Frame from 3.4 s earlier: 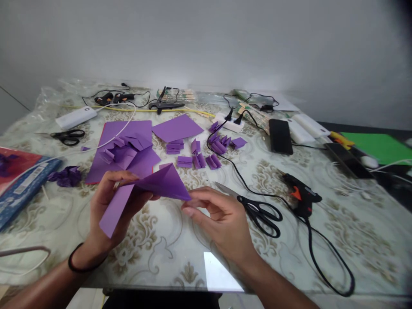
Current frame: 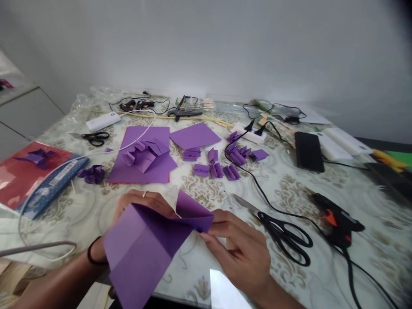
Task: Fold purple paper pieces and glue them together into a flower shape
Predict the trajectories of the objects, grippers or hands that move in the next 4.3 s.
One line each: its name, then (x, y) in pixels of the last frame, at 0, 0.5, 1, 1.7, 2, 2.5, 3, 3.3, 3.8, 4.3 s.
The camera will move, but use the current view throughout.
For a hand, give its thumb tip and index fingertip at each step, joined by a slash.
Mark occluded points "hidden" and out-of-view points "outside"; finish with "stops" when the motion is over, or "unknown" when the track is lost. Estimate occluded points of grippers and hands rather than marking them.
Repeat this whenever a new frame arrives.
folded purple paper piece: (160, 233) (172, 202) (175, 203) (181, 188) (180, 190) (190, 208) (192, 209) (185, 213) (191, 205) (188, 217)
left hand: (158, 221)/(167, 219) (171, 211)/(167, 201) (185, 210)/(183, 216) (176, 195)/(176, 200) (176, 195)/(170, 191) (141, 170)/(175, 182) (189, 213)/(181, 209) (163, 188)/(181, 208) (182, 200)/(176, 199) (192, 223)/(188, 210)
right hand: (203, 229)/(200, 236) (210, 219)/(211, 227) (198, 216)/(202, 231) (213, 205)/(212, 218) (211, 205)/(212, 222) (221, 204)/(227, 214) (212, 208)/(217, 216) (208, 210)/(213, 220) (207, 209)/(213, 220) (203, 218)/(206, 225)

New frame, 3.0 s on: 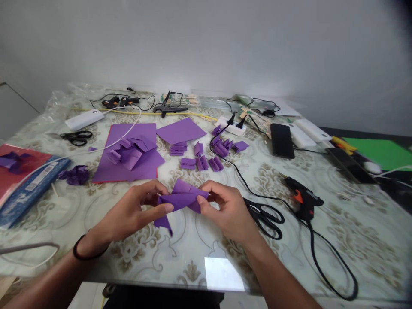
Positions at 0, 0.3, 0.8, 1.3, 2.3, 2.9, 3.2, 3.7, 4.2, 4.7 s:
folded purple paper piece: (178, 200) (171, 204) (177, 196) (174, 208) (174, 202) (172, 197) stops
left hand: (175, 204)/(168, 201) (147, 181)/(167, 200) (168, 193)/(163, 192) (178, 213)/(175, 202) (178, 206)/(170, 205) (175, 200)/(168, 189) (171, 195)/(164, 190) (170, 192)/(158, 200) (176, 203)/(176, 203) (174, 200)/(173, 202)
right hand: (197, 198)/(201, 204) (192, 200)/(198, 208) (191, 199)/(198, 208) (188, 207)/(191, 213) (187, 197)/(192, 211) (191, 192)/(191, 203) (186, 198)/(190, 207) (184, 197)/(195, 215) (181, 203)/(186, 212) (188, 199)/(193, 216)

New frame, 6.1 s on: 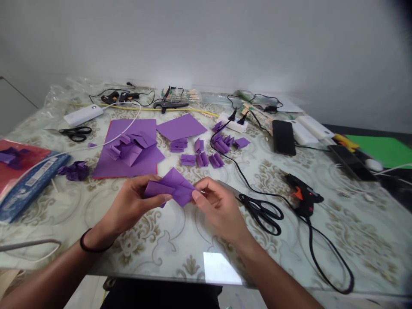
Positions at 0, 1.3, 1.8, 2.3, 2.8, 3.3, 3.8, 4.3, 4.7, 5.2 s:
folded purple paper piece: (170, 188) (179, 184) (176, 191) (174, 195) (174, 196) (173, 196) (171, 194) (168, 189) stops
left hand: (173, 198)/(168, 189) (170, 189)/(157, 187) (168, 195)/(163, 194) (171, 196)/(173, 195) (172, 191)/(167, 197) (175, 196)/(170, 198) (173, 203)/(168, 183) (167, 189)/(158, 189) (169, 198)/(163, 195) (172, 194)/(164, 197)
right hand: (190, 191)/(193, 197) (188, 189)/(189, 199) (183, 200)/(199, 164) (182, 197)/(180, 201) (180, 196)/(186, 206) (177, 199)/(181, 204) (182, 197)/(188, 209) (184, 198)/(185, 194) (185, 196)/(188, 202) (186, 195)/(184, 192)

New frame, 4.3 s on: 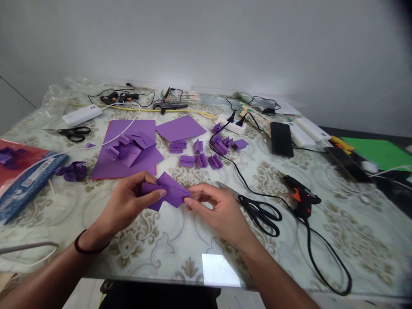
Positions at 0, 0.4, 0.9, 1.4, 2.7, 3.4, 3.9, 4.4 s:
folded purple paper piece: (167, 191) (167, 193) (164, 193) (165, 192) (169, 187) (175, 186) (172, 204) (171, 212)
left hand: (166, 191)/(157, 191) (168, 200)/(162, 197) (171, 195)/(163, 198) (170, 196)/(162, 199) (170, 193)/(164, 191) (169, 193)/(151, 199) (174, 206)/(169, 210) (174, 203)/(170, 207)
right hand: (183, 200)/(184, 196) (184, 197)/(187, 204) (185, 196)/(183, 194) (184, 196)/(183, 196) (191, 190)/(190, 196) (188, 190)/(189, 200) (182, 202)/(189, 210) (172, 204)/(174, 198)

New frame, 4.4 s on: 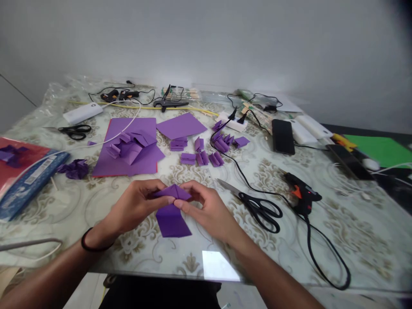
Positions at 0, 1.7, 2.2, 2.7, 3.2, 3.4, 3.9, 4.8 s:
folded purple paper piece: (172, 209) (172, 215) (174, 211) (174, 212) (176, 216) (177, 217) (178, 210) (179, 232)
left hand: (175, 200)/(171, 204) (172, 196)/(158, 206) (167, 188)/(150, 203) (166, 186)/(151, 202) (170, 197)/(163, 204) (168, 205)/(159, 212) (169, 201)/(166, 206) (170, 220)/(168, 222)
right hand: (173, 201)/(175, 195) (174, 207)/(175, 213) (178, 207)/(181, 212) (176, 204)/(179, 213) (180, 206)/(179, 211) (181, 208)/(180, 212) (196, 204)/(184, 202) (190, 227)/(184, 234)

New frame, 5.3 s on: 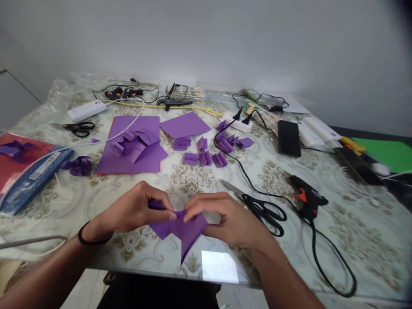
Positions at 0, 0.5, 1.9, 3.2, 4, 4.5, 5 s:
folded purple paper piece: (180, 226) (183, 230) (175, 211) (177, 204) (177, 208) (179, 194) (179, 198)
left hand: (175, 216)/(170, 221) (173, 216)/(177, 222) (174, 210)/(171, 215) (178, 202)/(174, 202) (176, 199)/(176, 203) (166, 182)/(162, 182) (181, 203)/(179, 206)
right hand: (192, 224)/(185, 222) (182, 218)/(178, 221) (183, 205)/(182, 205) (186, 200)/(189, 208) (186, 204)/(188, 216) (186, 199)/(192, 206) (182, 207)/(197, 215)

